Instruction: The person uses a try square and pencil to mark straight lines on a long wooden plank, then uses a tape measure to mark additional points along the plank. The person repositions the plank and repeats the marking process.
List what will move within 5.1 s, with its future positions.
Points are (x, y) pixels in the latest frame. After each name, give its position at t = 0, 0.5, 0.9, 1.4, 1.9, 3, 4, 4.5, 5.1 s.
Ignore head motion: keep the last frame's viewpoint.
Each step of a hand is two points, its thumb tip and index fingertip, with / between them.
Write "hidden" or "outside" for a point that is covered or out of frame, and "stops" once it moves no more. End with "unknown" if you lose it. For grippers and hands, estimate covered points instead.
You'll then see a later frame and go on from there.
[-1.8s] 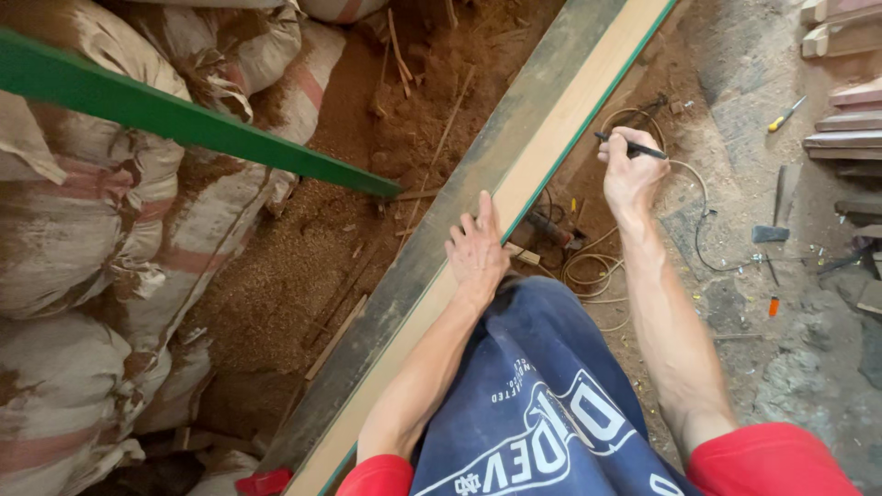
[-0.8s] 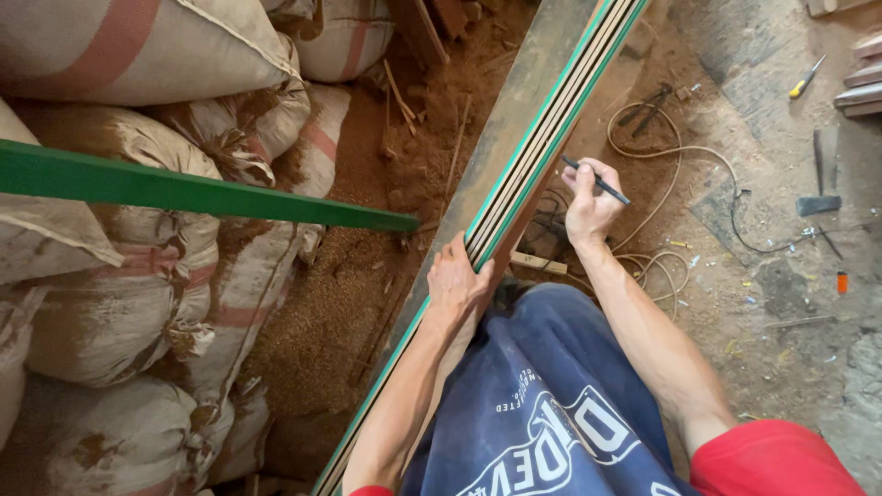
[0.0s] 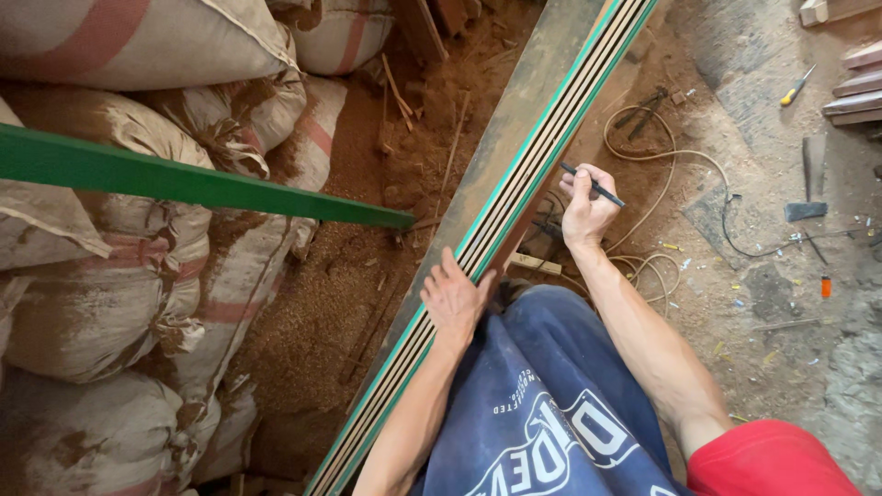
black pencil: (594, 186) (596, 159) (585, 149) (607, 158) hidden hidden hidden hidden (405, 232)
wooden plank with green-striped edge: (482, 245) (491, 245) (489, 262) (503, 232) (511, 252) (238, 114) (237, 219) (179, 192) (348, 245)
left hand: (493, 275)/(443, 247) (500, 276)/(461, 271) (500, 281)/(463, 278) (497, 281)/(460, 280) (510, 277)/(481, 285) (283, 253)/(228, 245) (203, 275)/(165, 288) (133, 228)/(45, 283) (413, 340)/(390, 333)
right hand: (583, 172)/(582, 168) (582, 144)/(584, 140) (573, 138)/(576, 133) (590, 146)/(589, 144) (580, 155)/(573, 163) (162, 208)/(134, 162) (260, 267)/(245, 249) (199, 253)/(180, 231) (410, 257)/(415, 247)

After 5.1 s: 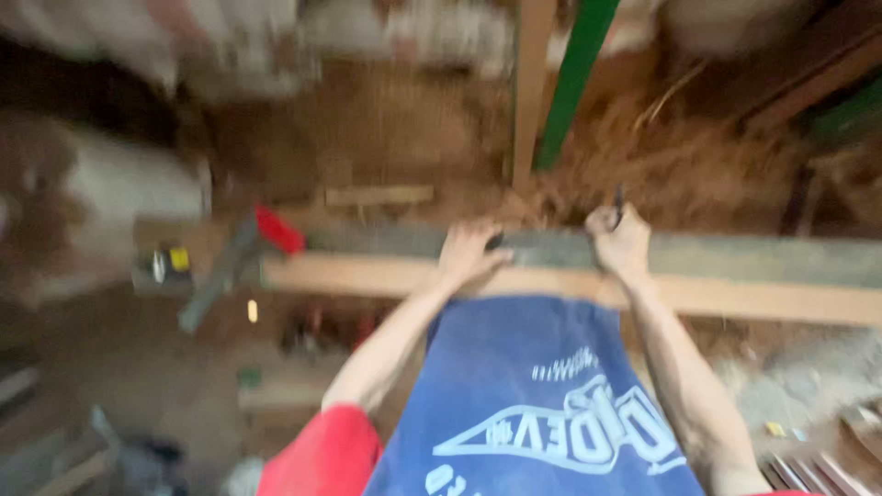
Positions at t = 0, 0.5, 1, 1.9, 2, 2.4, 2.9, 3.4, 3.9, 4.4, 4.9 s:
black pencil: (619, 204) (528, 280) (524, 275) (513, 290) (517, 291) (531, 298) (612, 299) (680, 336) (658, 330) (696, 343) (735, 363)
long plain wooden plank: (579, 287) (509, 285) (513, 277) (501, 284) (526, 291) (575, 292) (640, 303) (632, 297) (635, 300) (637, 294) (647, 295)
try square with red handle: (248, 245) (248, 245) (248, 245) (248, 245) (244, 241) (254, 219) (552, 235) (639, 273) (627, 267) (668, 276) (665, 272)
left hand: (509, 256)/(499, 228) (471, 308)/(477, 263) (470, 302)/(480, 260) (321, 229)/(293, 219) (313, 223)/(269, 221) (298, 203)/(269, 203) (568, 313)/(576, 300) (561, 311)/(575, 267) (589, 342)/(611, 283) (620, 331)/(665, 305) (627, 327)/(665, 302)
right hand: (593, 219)/(603, 219) (509, 311)/(534, 283) (518, 310)/(529, 273) (504, 315)/(516, 272) (503, 308)/(519, 276) (532, 301)/(544, 303) (568, 301)/(590, 316) (641, 325)/(653, 340) (622, 314)/(630, 325) (658, 322)/(669, 340) (734, 349)/(715, 341)

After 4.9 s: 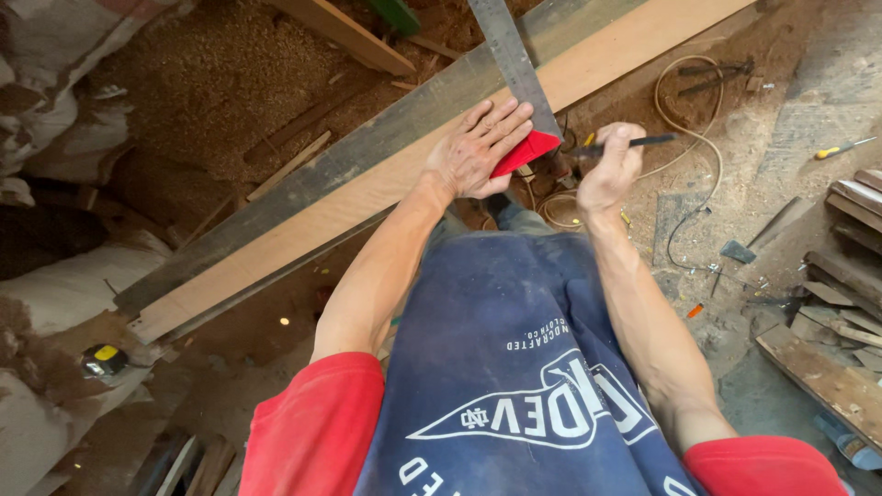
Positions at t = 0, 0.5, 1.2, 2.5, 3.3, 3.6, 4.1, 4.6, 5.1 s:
black pencil: (634, 142) (588, 117) (609, 128) (345, 219) (253, 264) (262, 251) (197, 299) (230, 290) (293, 257)
long plain wooden plank: (462, 141) (462, 141) (462, 141) (336, 237) (255, 281) (259, 277) (223, 315) (228, 304) (335, 255)
try square with red handle: (521, 83) (523, 80) (518, 74) (231, 243) (162, 304) (151, 306) (157, 315) (127, 318) (127, 318)
yellow and black tape measure: (103, 361) (103, 361) (103, 361) (103, 361) (103, 361) (103, 361) (103, 361) (107, 352) (268, 316)
left hand: (506, 174)/(527, 121) (509, 178)/(528, 122) (506, 177)/(527, 123) (309, 274)/(271, 268) (207, 329)/(176, 333) (194, 321)/(209, 316) (182, 332)/(211, 335) (117, 334)/(94, 353) (280, 339)/(246, 292)
right hand: (623, 127)/(604, 130) (573, 109)/(573, 101) (587, 119)/(586, 111) (351, 236)/(357, 222) (258, 279)/(271, 267) (265, 268)/(277, 254) (212, 313)/(216, 298) (242, 303)/(245, 292) (287, 288)/(292, 267)

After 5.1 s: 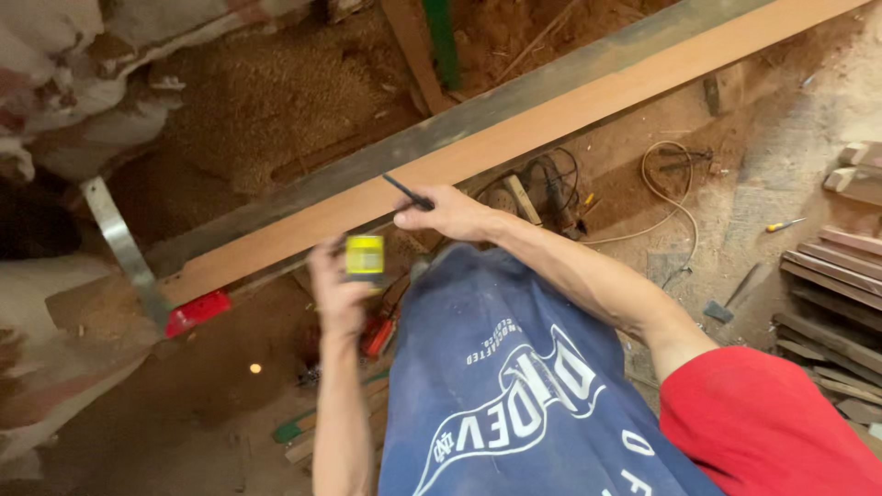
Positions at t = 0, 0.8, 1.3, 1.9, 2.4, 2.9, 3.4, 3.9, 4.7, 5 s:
black pencil: (408, 193) (631, 120) (701, 78) (683, 74) (681, 72) (682, 72) (678, 70) (697, 66) (702, 63) (560, 115)
yellow and black tape measure: (362, 258) (554, 192) (505, 159) (516, 153) (517, 153) (518, 154) (484, 172) (397, 215) (403, 215) (405, 212)
left hand: (366, 289)/(336, 236) (566, 188)/(551, 181) (535, 144)/(514, 149) (544, 137)/(526, 142) (542, 137)/(523, 143) (543, 139)/(522, 145) (513, 152)/(495, 159) (423, 190)/(407, 199) stops
right hand: (400, 221)/(397, 209) (613, 154)/(623, 148) (666, 82)/(664, 93) (652, 85)/(649, 94) (651, 88)/(650, 100) (651, 87)/(648, 93) (650, 91)/(651, 96) (664, 86)/(666, 95) (665, 83)/(667, 91) (550, 133)/(543, 149)

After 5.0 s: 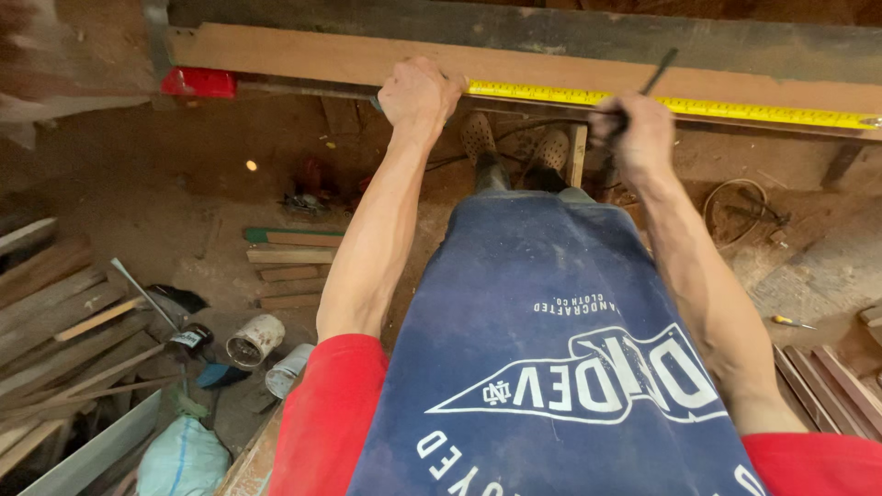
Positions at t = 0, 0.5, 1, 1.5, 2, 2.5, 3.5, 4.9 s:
black pencil: (650, 83) (852, 103) (859, 121) (866, 116) (869, 92) (560, 83) (546, 62) (738, 102)
yellow and black tape measure: (426, 94) (423, 88) (438, 98) (443, 100) (429, 97) stops
left hand: (461, 78)/(435, 87) (460, 77)/(440, 74) (466, 78)/(436, 75) (464, 79)/(436, 75) (460, 86)/(430, 87) (458, 74)/(435, 73) stops
right hand: (625, 97)/(606, 111) (782, 94)/(775, 112) (802, 114)/(818, 130) (810, 108)/(820, 117) (808, 93)/(809, 105) (525, 89)/(529, 84) (507, 73)/(510, 70) (698, 108)/(691, 118)

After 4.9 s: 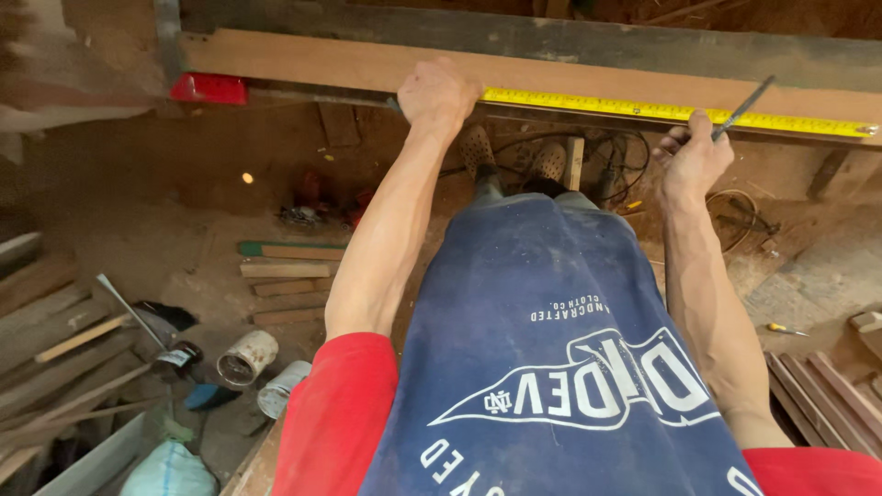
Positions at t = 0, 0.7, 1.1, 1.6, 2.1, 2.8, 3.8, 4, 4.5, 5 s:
black pencil: (741, 107) (868, 143) (862, 139) (859, 137) (850, 129) (547, 64) (553, 58) (557, 56) (671, 130) (616, 106)
yellow and black tape measure: (438, 96) (450, 99) (446, 101) (444, 100) (435, 103) (438, 99) (441, 91) (441, 92) (457, 202) (381, 61)
left hand: (472, 80)/(450, 74) (486, 83)/(457, 78) (476, 84)/(449, 81) (469, 82)/(443, 77) (469, 89)/(439, 86) (462, 83)/(446, 72) (467, 74)/(450, 64) (465, 74)/(453, 68) (483, 168)/(458, 154) (380, 5)/(345, 21)
right hand: (702, 114)/(696, 123) (806, 120)/(805, 140) (796, 118)/(797, 140) (796, 117)/(795, 141) (798, 115)/(791, 132) (511, 76)/(514, 75) (513, 75)/(516, 73) (517, 68)/(519, 68) (635, 124)/(633, 127) (582, 104)/(578, 108)

